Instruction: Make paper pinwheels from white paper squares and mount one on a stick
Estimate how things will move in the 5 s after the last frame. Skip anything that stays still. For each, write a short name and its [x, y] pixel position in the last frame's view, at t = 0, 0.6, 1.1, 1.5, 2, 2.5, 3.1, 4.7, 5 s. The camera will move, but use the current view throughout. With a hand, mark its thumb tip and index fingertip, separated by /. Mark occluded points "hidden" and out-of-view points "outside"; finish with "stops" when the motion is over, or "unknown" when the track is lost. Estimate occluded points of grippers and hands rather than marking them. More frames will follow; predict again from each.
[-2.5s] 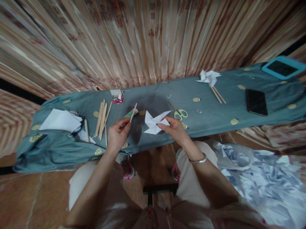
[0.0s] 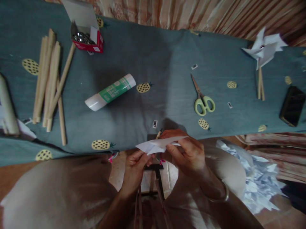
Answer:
white paper pinwheel: [159, 145] [156, 145] [155, 145] [155, 145] [156, 142] [156, 133] [151, 126] stops
wooden stick: [151, 153] [151, 153] [151, 154] [151, 154] [152, 156] [149, 168] [153, 179] [155, 173] [156, 174]
left hand: [151, 153]/[153, 156] [152, 152]/[153, 156] [151, 152]/[151, 159] [151, 152]/[149, 162] [151, 152]/[153, 157] [154, 154]/[154, 152] [159, 167]/[154, 153] [159, 155]/[158, 155] [160, 157]/[157, 154]
right hand: [168, 141]/[162, 144] [166, 144]/[160, 140] [165, 145]/[160, 139] [163, 146]/[159, 139] [164, 138]/[160, 139] [159, 133]/[158, 134] [156, 128]/[158, 128] [150, 131]/[152, 124] [151, 127]/[153, 123]

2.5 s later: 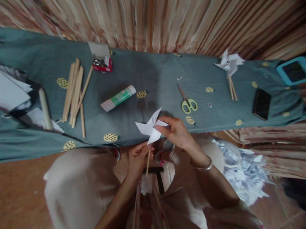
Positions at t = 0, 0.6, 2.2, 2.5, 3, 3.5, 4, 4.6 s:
white paper pinwheel: [153, 127] [149, 123] stops
wooden stick: [149, 156] [152, 164] [154, 160] [154, 161] [155, 161] [155, 160] [145, 161] [143, 162]
left hand: [152, 144]/[152, 145] [156, 150]/[152, 144] [156, 144]/[155, 145] [157, 145]/[155, 144] [157, 145]/[155, 145] [157, 145]/[155, 144] [151, 147]/[150, 143] [150, 148]/[148, 143]
right hand: [155, 127]/[155, 128] [153, 124]/[154, 124] [149, 127]/[149, 122] stops

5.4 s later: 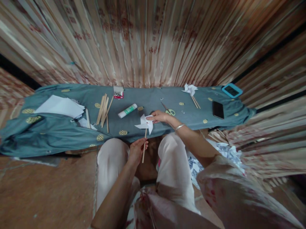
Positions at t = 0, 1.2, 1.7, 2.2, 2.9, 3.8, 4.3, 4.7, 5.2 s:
white paper pinwheel: [146, 123] [145, 103] [145, 102] [144, 102] [142, 102] [144, 102] stops
wooden stick: [145, 145] [142, 123] stops
left hand: [148, 139]/[147, 139] [145, 119]/[143, 120] stops
right hand: [144, 120]/[149, 122] [150, 106]/[150, 110] [148, 106]/[147, 110] [153, 102]/[153, 107] [150, 105]/[151, 109] [155, 103]/[155, 106] [152, 105]/[152, 107] stops

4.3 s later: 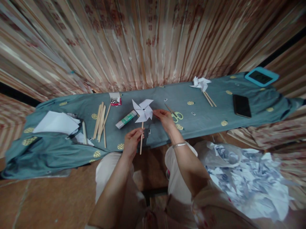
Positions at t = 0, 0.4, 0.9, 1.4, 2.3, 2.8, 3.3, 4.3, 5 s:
right hand: [152, 111]/[154, 112] [151, 114]/[153, 114] [151, 113]/[153, 114] [150, 114]/[151, 113] [150, 111]/[149, 117] [154, 113]/[156, 115] [152, 117]/[153, 119] [155, 113]/[156, 116] [153, 114]/[155, 117]

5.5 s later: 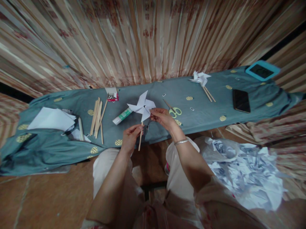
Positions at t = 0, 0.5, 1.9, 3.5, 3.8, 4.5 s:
white paper pinwheel: [144, 107] [144, 107] [117, 110] [198, 76] [197, 75] [194, 78]
wooden stick: [141, 132] [141, 133] [129, 138] [203, 91] [203, 91] [201, 96]
left hand: [145, 126]/[143, 126] [144, 126]/[143, 126] [133, 127]/[135, 126] [140, 124]/[141, 125] [140, 125]/[141, 125] [139, 140]/[140, 143]
right hand: [150, 111]/[151, 115] [146, 115]/[148, 118] [132, 140]/[138, 139] [205, 94]/[207, 92] [203, 95]/[205, 95] [140, 122]/[139, 118]

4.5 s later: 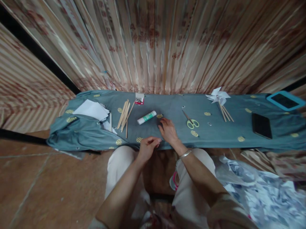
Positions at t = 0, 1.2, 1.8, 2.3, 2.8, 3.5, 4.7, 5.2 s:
white paper square: [89, 109] [89, 109] [89, 109] [90, 109] [90, 109] [90, 109] [168, 126] [168, 132]
left hand: [163, 139]/[161, 143] [127, 143]/[122, 152] [103, 121]/[102, 116] [98, 118]/[98, 117] [97, 117]/[97, 118] [97, 116]/[95, 119] [165, 124]/[159, 124] [166, 127]/[165, 127]
right hand: [160, 125]/[159, 122] [161, 125]/[159, 123] [161, 125]/[159, 123] [161, 124]/[159, 123] [161, 124]/[159, 123] [161, 125]/[159, 123] [179, 130]/[179, 117] [177, 136]/[175, 137]

